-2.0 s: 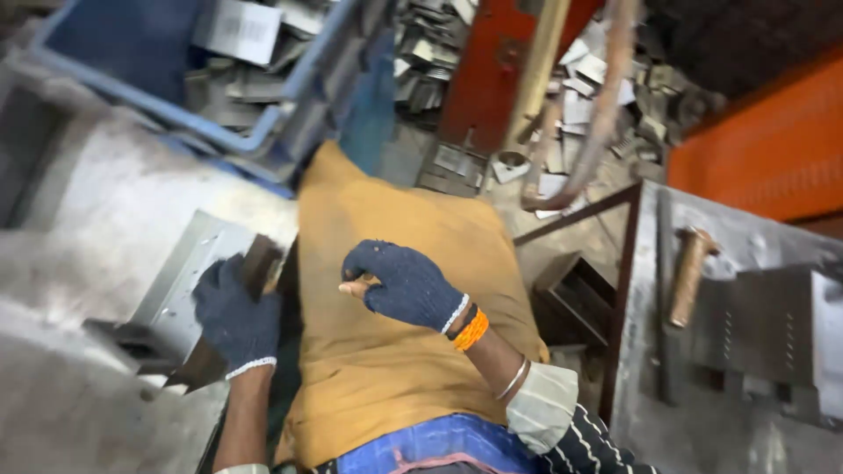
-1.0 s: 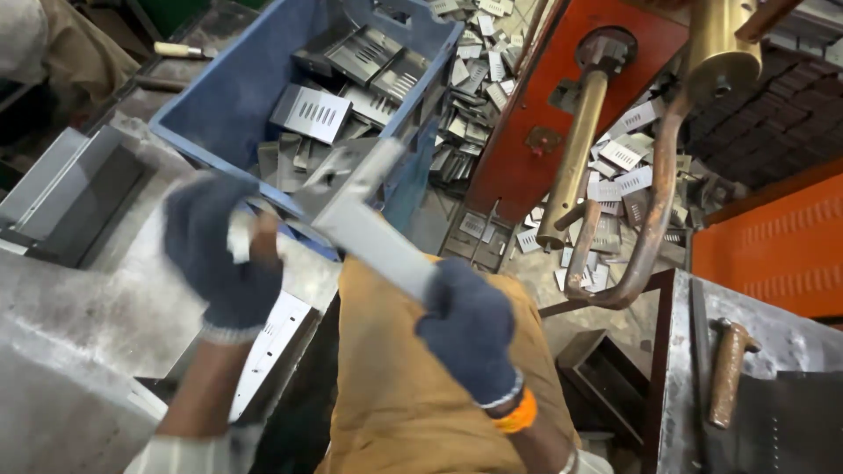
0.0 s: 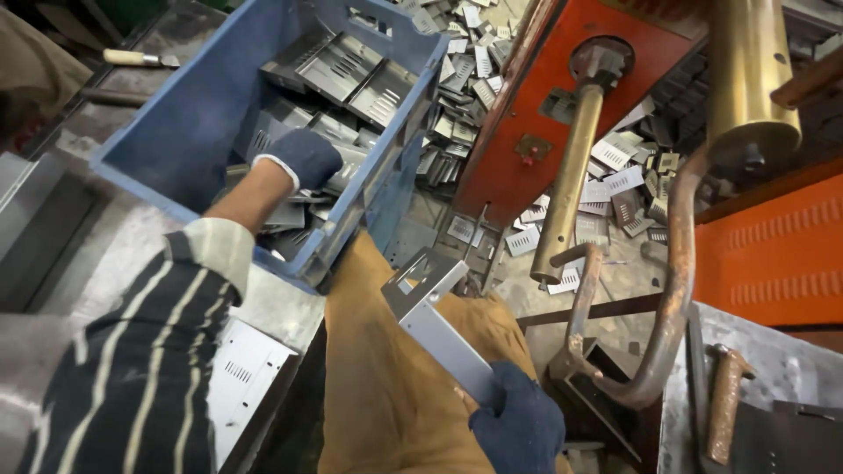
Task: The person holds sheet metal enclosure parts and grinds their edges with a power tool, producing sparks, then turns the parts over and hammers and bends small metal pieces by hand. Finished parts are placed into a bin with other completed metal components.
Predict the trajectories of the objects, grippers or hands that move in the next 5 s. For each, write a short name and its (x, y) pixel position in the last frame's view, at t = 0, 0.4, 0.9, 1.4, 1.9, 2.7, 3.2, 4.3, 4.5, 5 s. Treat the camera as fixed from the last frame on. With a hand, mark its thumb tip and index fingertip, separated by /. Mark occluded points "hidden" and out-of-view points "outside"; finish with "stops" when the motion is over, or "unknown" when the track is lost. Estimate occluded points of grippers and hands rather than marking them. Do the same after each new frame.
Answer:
bent sheet metal enclosure chassis: (445, 337) (489, 305) (837, 379) (668, 370) (653, 362) (680, 301) (693, 302) (665, 354) (685, 344) (687, 338)
small louvered metal end panel: (270, 142) (254, 144) (444, 333) (526, 377) (540, 369) (591, 309) (600, 311) outside outside outside
left hand: (322, 173)/(323, 172) (212, 124)/(210, 126) (443, 318)/(480, 332) (489, 332)/(508, 367) (514, 330)/(536, 323) (590, 338)/(536, 243) (584, 333)/(544, 243) (548, 379)/(568, 332) (568, 371)/(588, 329) (548, 369)/(556, 339)
right hand: (464, 394)/(495, 367) (502, 403)/(536, 390) (816, 432)/(807, 379) (641, 437)/(642, 394) (632, 434)/(643, 392) (638, 363)/(639, 332) (656, 367)/(671, 326) (706, 402)/(682, 364) (723, 394)/(707, 344) (716, 398)/(721, 349)

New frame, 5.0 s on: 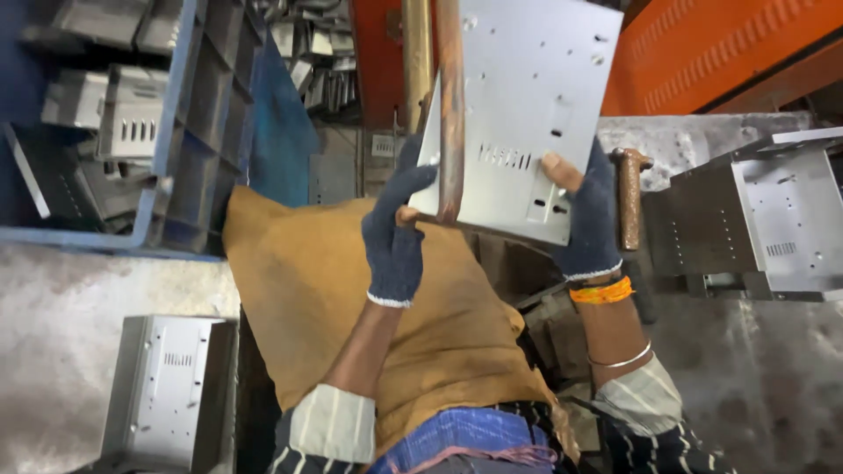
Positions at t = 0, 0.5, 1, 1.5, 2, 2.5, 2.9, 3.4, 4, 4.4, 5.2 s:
bent sheet metal enclosure chassis: (516, 118) (525, 111) (468, 56) (427, 98) (426, 103) (460, 219) (524, 235) (517, 180) (553, 233) (450, 326) (350, 168)
small louvered metal end panel: (485, 233) (524, 219) (512, 173) (441, 230) (424, 240) (392, 253) (406, 239) (395, 207) (408, 281) (451, 333) (487, 213)
left hand: (411, 200)/(425, 178) (453, 213)/(430, 168) (446, 203)/(424, 164) (389, 227)/(374, 175) (352, 219)/(348, 194) (409, 195)/(354, 169) (436, 221)/(401, 132) (435, 231)/(404, 134) (380, 202)/(401, 133) (357, 255)/(368, 279) (431, 176)/(400, 178)
right hand: (549, 158)/(551, 118) (552, 112)/(535, 92) (531, 78)/(509, 55) (504, 126)/(492, 90) (491, 137)/(486, 102) (512, 182)/(538, 144) (484, 155)/(507, 179) (481, 168)/(506, 192) (481, 172)/(503, 188) (526, 249)/(516, 243) (449, 225)/(483, 152)

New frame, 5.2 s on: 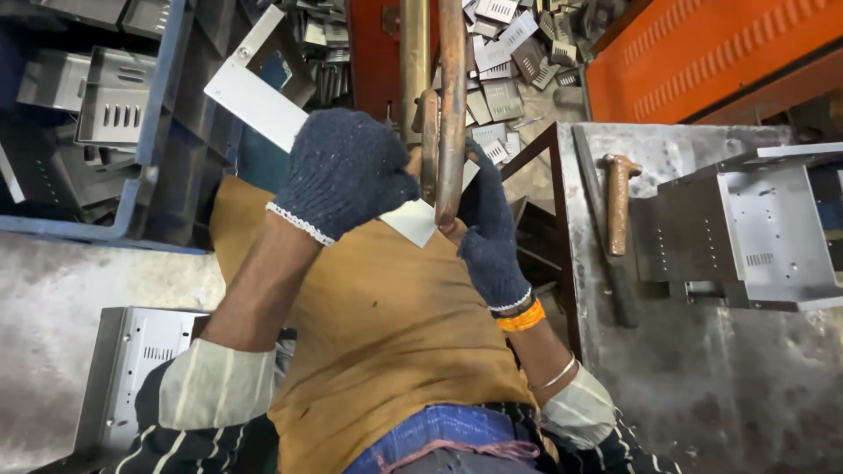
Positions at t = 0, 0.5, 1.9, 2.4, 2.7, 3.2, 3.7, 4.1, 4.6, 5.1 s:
bent sheet metal enclosure chassis: (323, 151) (329, 115) outside (774, 219) stops
small louvered metal end panel: (454, 195) (474, 164) (788, 201) (759, 219) stops
bent sheet metal enclosure chassis: (142, 382) (142, 382) (142, 382) (142, 382) (124, 420) outside (247, 169) (231, 191) (521, 131) (519, 164)
small louvered metal end panel: (119, 99) (119, 99) (119, 99) (119, 99) (119, 99) (119, 99) (141, 113) (149, 110) (124, 123) (343, 208)
left hand: (419, 170)/(388, 171) (427, 156)/(406, 139) (589, 300)/(582, 294) (338, 248)/(338, 223) (218, 366)/(195, 363) (178, 421)/(147, 372) (131, 137)/(130, 113) (178, 148)/(179, 146) (84, 138)/(111, 126) (350, 208)/(385, 191)
right hand: (437, 220)/(472, 147) (483, 172)/(484, 120) (763, 207)/(807, 197) (372, 267)/(372, 258) (285, 320)/(283, 311) (198, 371)/(122, 359) (363, 229)/(397, 213) (358, 250)/(387, 225) (503, 266)/(527, 228) (536, 193)/(532, 164)

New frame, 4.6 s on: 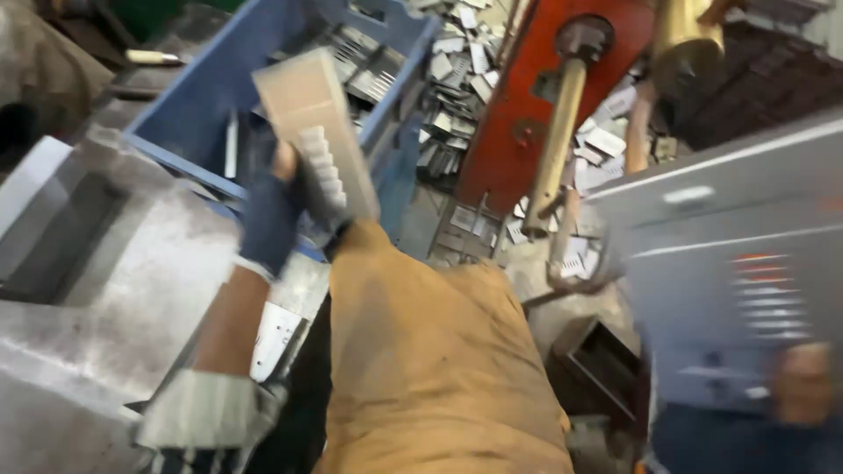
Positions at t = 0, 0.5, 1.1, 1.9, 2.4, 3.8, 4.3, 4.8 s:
bent sheet metal enclosure chassis: (731, 276) (661, 287) (629, 297) (644, 289) (647, 234) (669, 306) (659, 286) (667, 261)
small louvered metal end panel: (316, 142) (440, 264) (478, 295) (509, 292) (521, 228) (559, 354) (567, 344) (582, 339)
left hand: (285, 143)/(303, 140) (445, 267)/(478, 263) (453, 267)/(501, 286) (531, 342)/(493, 252) (541, 278)/(501, 199) (513, 290)/(529, 255) (524, 291)/(542, 269) (518, 291)/(531, 271)
right hand: (603, 377)/(632, 350) (642, 320)/(640, 291) (579, 342)/(599, 313) (595, 332)/(612, 301) (605, 278)/(613, 253) (671, 322)/(648, 298) (664, 295)/(655, 270) (672, 281)/(667, 252)

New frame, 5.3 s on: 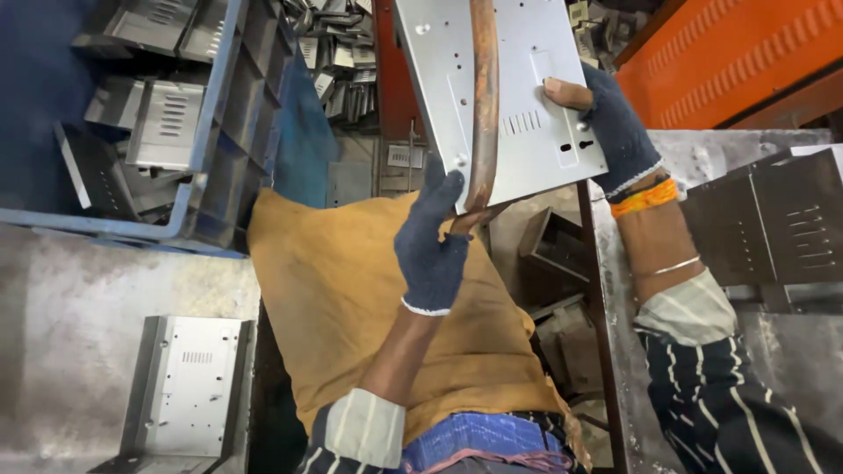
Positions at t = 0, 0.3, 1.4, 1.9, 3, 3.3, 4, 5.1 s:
bent sheet metal enclosure chassis: (501, 95) (487, 101) (464, 112) (490, 109) (566, 176) (567, 171) (562, 192) (456, 288)
small louvered metal end panel: (527, 198) (536, 195) (456, 228) (471, 224) (459, 192) (459, 190) (449, 212) (457, 279)
left hand: (471, 218)/(458, 182) (471, 218)/(458, 187) (389, 218)/(388, 200) (417, 211)/(401, 180) (473, 219)/(444, 133) (475, 218)/(444, 134) (392, 205)/(420, 167) (373, 271)/(366, 270)
right hand: (554, 89)/(537, 82) (547, 88)/(532, 72) (521, 133)/(514, 106) (555, 134)/(530, 118) (510, 157)/(533, 183) (512, 162)/(538, 185) (504, 191)/(523, 198) (552, 261)/(545, 239)

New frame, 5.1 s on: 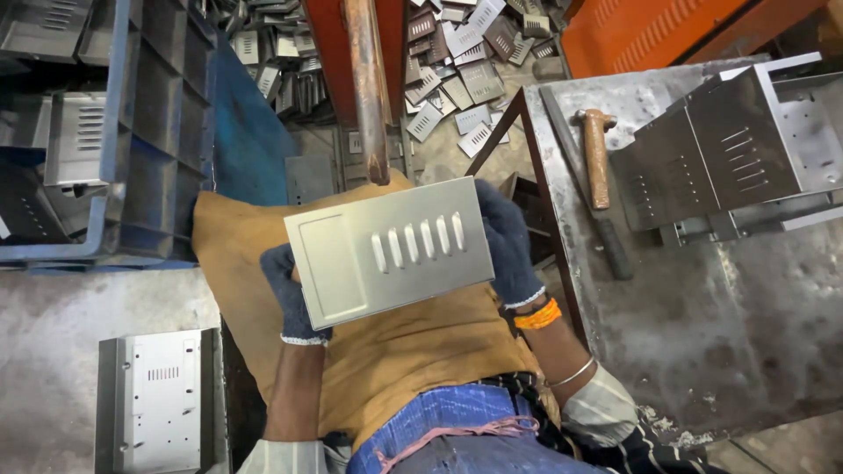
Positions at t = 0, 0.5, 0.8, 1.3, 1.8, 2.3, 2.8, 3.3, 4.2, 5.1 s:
bent sheet metal enclosure chassis: (389, 261) (373, 254) (365, 240) (370, 229) (371, 236) (326, 230) (276, 164) (288, 166) (503, 271) (801, 124)
small louvered metal end panel: (389, 252) (373, 243) (365, 231) (369, 219) (370, 226) (432, 217) (411, 174) (417, 174) (618, 246) (745, 142)
small copper-colored hammer: (595, 158) (594, 157) (591, 167) (516, 297) (574, 169) (601, 171) stops
left hand: (308, 257)/(300, 257) (305, 253)/(322, 254) (299, 237)/(319, 239) (294, 245)/(318, 228) (310, 245)/(324, 243) (361, 170)/(348, 207) (354, 151)/(336, 151) (367, 160)/(354, 152) (588, 255)/(562, 266) (458, 257)/(485, 226)
right hand: (472, 217)/(463, 196) (583, 161)/(606, 159) (591, 184)/(586, 175) (485, 291)/(520, 257) (557, 164)/(577, 151) (462, 183)/(460, 141) (395, 201)/(411, 122) (403, 203)/(415, 126) (620, 164)/(604, 203) (622, 160)/(625, 173)

